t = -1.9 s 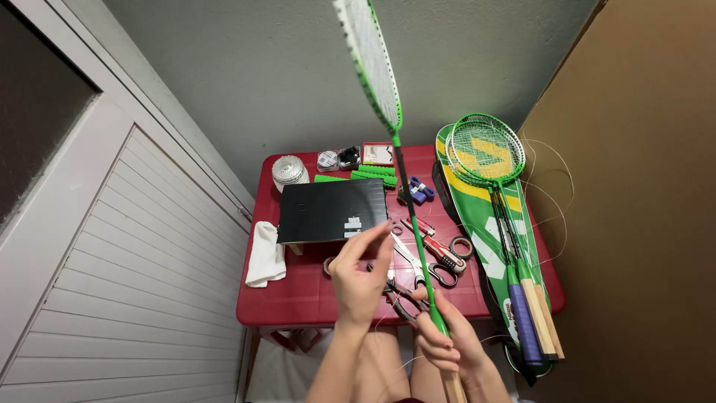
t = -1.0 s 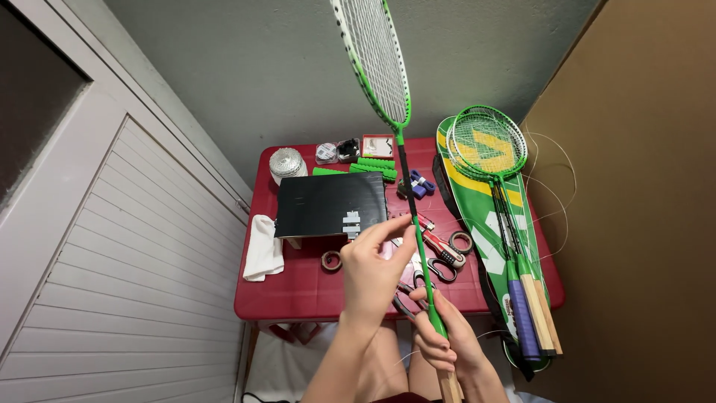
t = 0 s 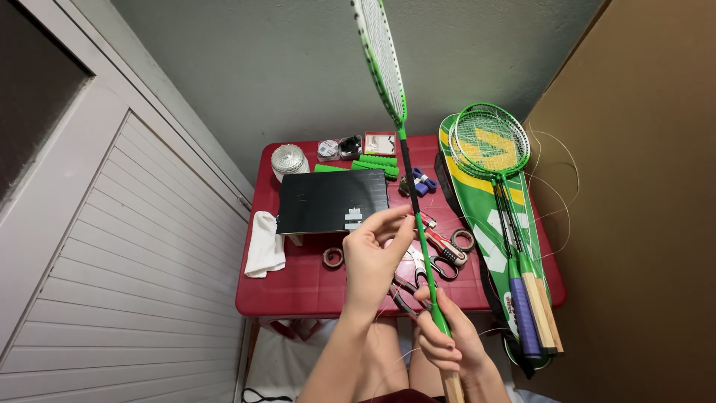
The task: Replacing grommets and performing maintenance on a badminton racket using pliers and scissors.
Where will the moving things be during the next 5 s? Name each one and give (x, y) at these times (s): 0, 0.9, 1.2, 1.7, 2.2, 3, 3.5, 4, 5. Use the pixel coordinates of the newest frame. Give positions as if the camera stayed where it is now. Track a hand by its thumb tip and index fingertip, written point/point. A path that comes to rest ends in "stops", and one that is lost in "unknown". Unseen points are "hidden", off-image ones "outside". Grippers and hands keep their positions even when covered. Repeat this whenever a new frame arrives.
green and white badminton racket with black-taped shaft: (409, 179) (401, 178) (401, 178) (394, 181) (397, 178) (403, 175) (392, 171) stops
left hand: (408, 222)/(410, 209) (402, 222)/(405, 213) (405, 222)/(407, 216) (400, 219)/(399, 224) (400, 227)/(398, 213) (407, 222)/(402, 211) (397, 207)/(392, 205) (397, 212)/(395, 204) (399, 214)/(393, 209)
right hand: (444, 292)/(420, 295) (440, 294)/(417, 299) (439, 295)/(412, 300) (438, 296)/(423, 302) (435, 298)/(404, 297) (436, 295)/(406, 288) (425, 278)/(395, 276) (426, 280)/(396, 281) (426, 285)/(397, 283)

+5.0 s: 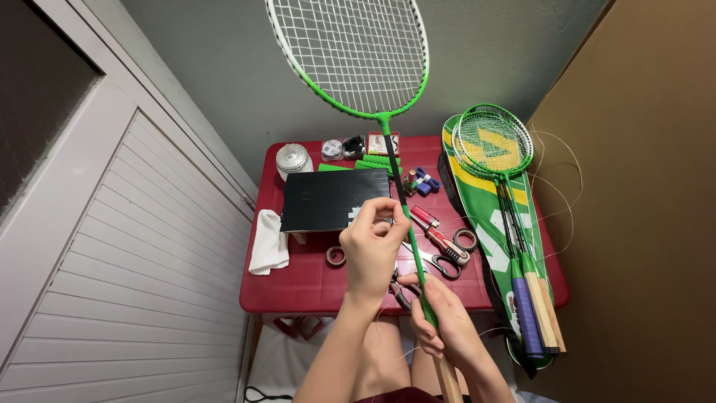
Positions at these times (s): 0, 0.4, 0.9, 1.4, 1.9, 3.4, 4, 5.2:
left hand: (403, 212)/(397, 207) (397, 211)/(397, 200) (399, 211)/(394, 214) (389, 208)/(392, 204) (392, 211)/(393, 214) (393, 209)/(397, 209) (382, 207)/(388, 208) (390, 208)/(392, 210)
right hand: (430, 283)/(400, 280) (436, 281)/(406, 284) (420, 278)/(396, 281) (427, 279)/(402, 284) (419, 284)/(401, 292) (421, 275)/(406, 267) (428, 282)/(405, 278) (424, 277)/(411, 268)

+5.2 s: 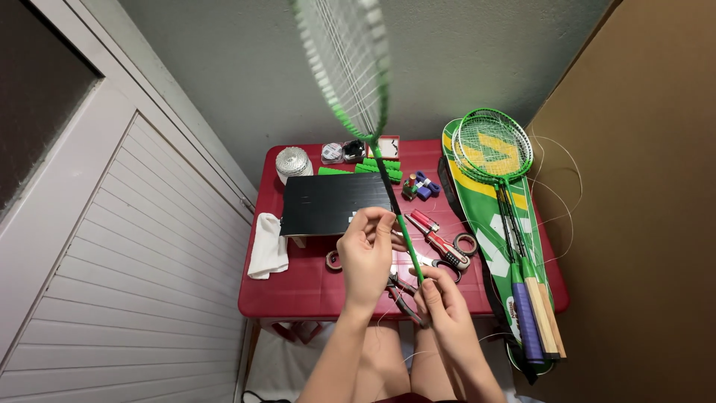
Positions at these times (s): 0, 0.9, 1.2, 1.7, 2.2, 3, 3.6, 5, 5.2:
green and white badminton racket with black-taped shaft: (388, 188) (398, 182) (395, 186) (394, 189) (409, 190) (394, 194) (406, 187) (391, 194) (393, 195)
right hand: (425, 284)/(412, 274) (432, 286)/(411, 274) (429, 289)/(409, 278) (426, 284)/(406, 275) (431, 287)/(409, 276) (423, 282)/(407, 269) (434, 283)/(405, 274) (428, 291)/(411, 279) (429, 296)/(404, 297)

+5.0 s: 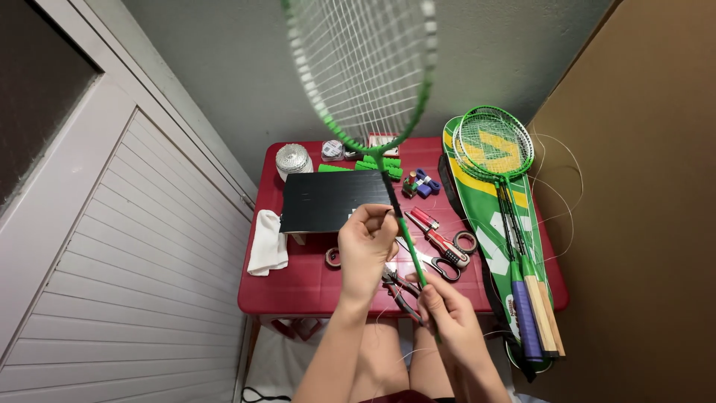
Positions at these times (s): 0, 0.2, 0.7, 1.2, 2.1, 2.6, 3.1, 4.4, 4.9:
green and white badminton racket with black-taped shaft: (390, 193) (392, 194) (411, 187) (396, 191) (410, 193) (402, 194) (389, 195) (391, 198) (413, 194)
left hand: (394, 213)/(394, 214) (389, 213)/(392, 210) (404, 225)/(406, 207) (396, 216)/(400, 213) (387, 213)/(404, 209) (398, 218)/(402, 212) (385, 206)/(389, 208) (390, 210)/(390, 217) (391, 215)/(402, 211)
right hand: (427, 290)/(409, 278) (427, 295)/(402, 296) (438, 288)/(412, 284) (416, 288)/(415, 271) (444, 286)/(417, 282) (437, 291)/(410, 289) (416, 288)/(408, 274) (426, 286)/(404, 281) (435, 283)/(416, 274)

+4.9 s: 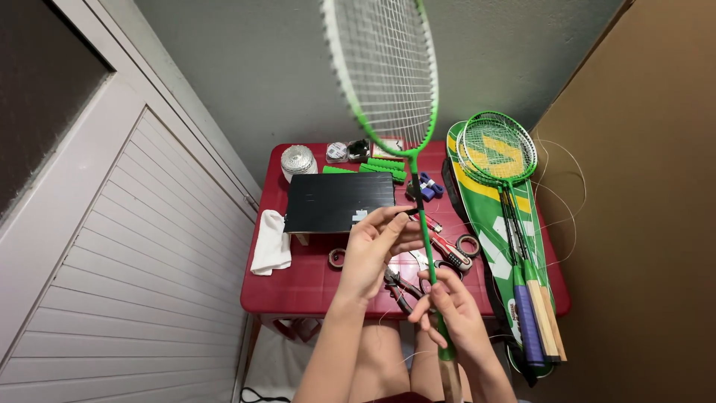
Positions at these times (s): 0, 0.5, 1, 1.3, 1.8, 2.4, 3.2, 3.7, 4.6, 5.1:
green and white badminton racket with black-taped shaft: (418, 196) (417, 198) (411, 202) (404, 204) (426, 194) (413, 199) (403, 204) (400, 208) (367, 203) (379, 212)
left hand: (397, 216)/(407, 213) (413, 226)/(415, 211) (409, 220)/(409, 217) (402, 216)/(403, 217) (400, 220)/(415, 212) (416, 221)/(412, 216) (408, 220)/(398, 225) (399, 219)/(392, 225) (375, 237)/(391, 249) (375, 249)/(392, 260)
right hand: (438, 285)/(420, 276) (434, 288)/(421, 277) (431, 288)/(417, 278) (431, 291)/(412, 287) (447, 279)/(422, 283) (434, 283)/(410, 286) (432, 285)/(429, 265) (435, 294)/(414, 282) (429, 251)/(430, 241) (386, 231)/(378, 218)

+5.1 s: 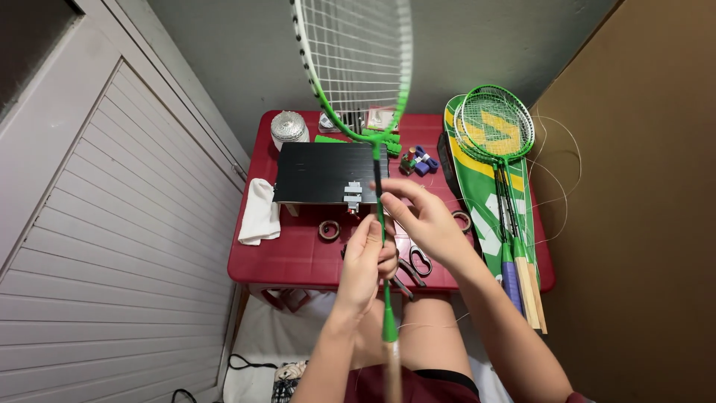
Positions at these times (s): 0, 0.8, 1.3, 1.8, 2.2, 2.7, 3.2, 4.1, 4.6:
green and white badminton racket with black-taped shaft: (378, 182) (375, 196) (368, 195) (362, 180) (369, 174) (369, 177) (377, 175) (373, 170) (397, 169)
left hand: (372, 220)/(390, 233) (368, 221)/(380, 228) (362, 218)/(375, 222) (359, 201)/(386, 206) (365, 190)/(367, 177) (371, 191)/(367, 195) (373, 187)/(371, 191) (372, 181)/(369, 186) (346, 196)/(351, 190)
right hand: (385, 203)/(376, 189) (381, 211)/(377, 216) (374, 214)/(369, 217) (367, 265)/(360, 248) (373, 260)/(367, 254) (377, 271)/(370, 276) (396, 280)/(390, 291) (398, 250)/(389, 267) (409, 247)/(399, 265)

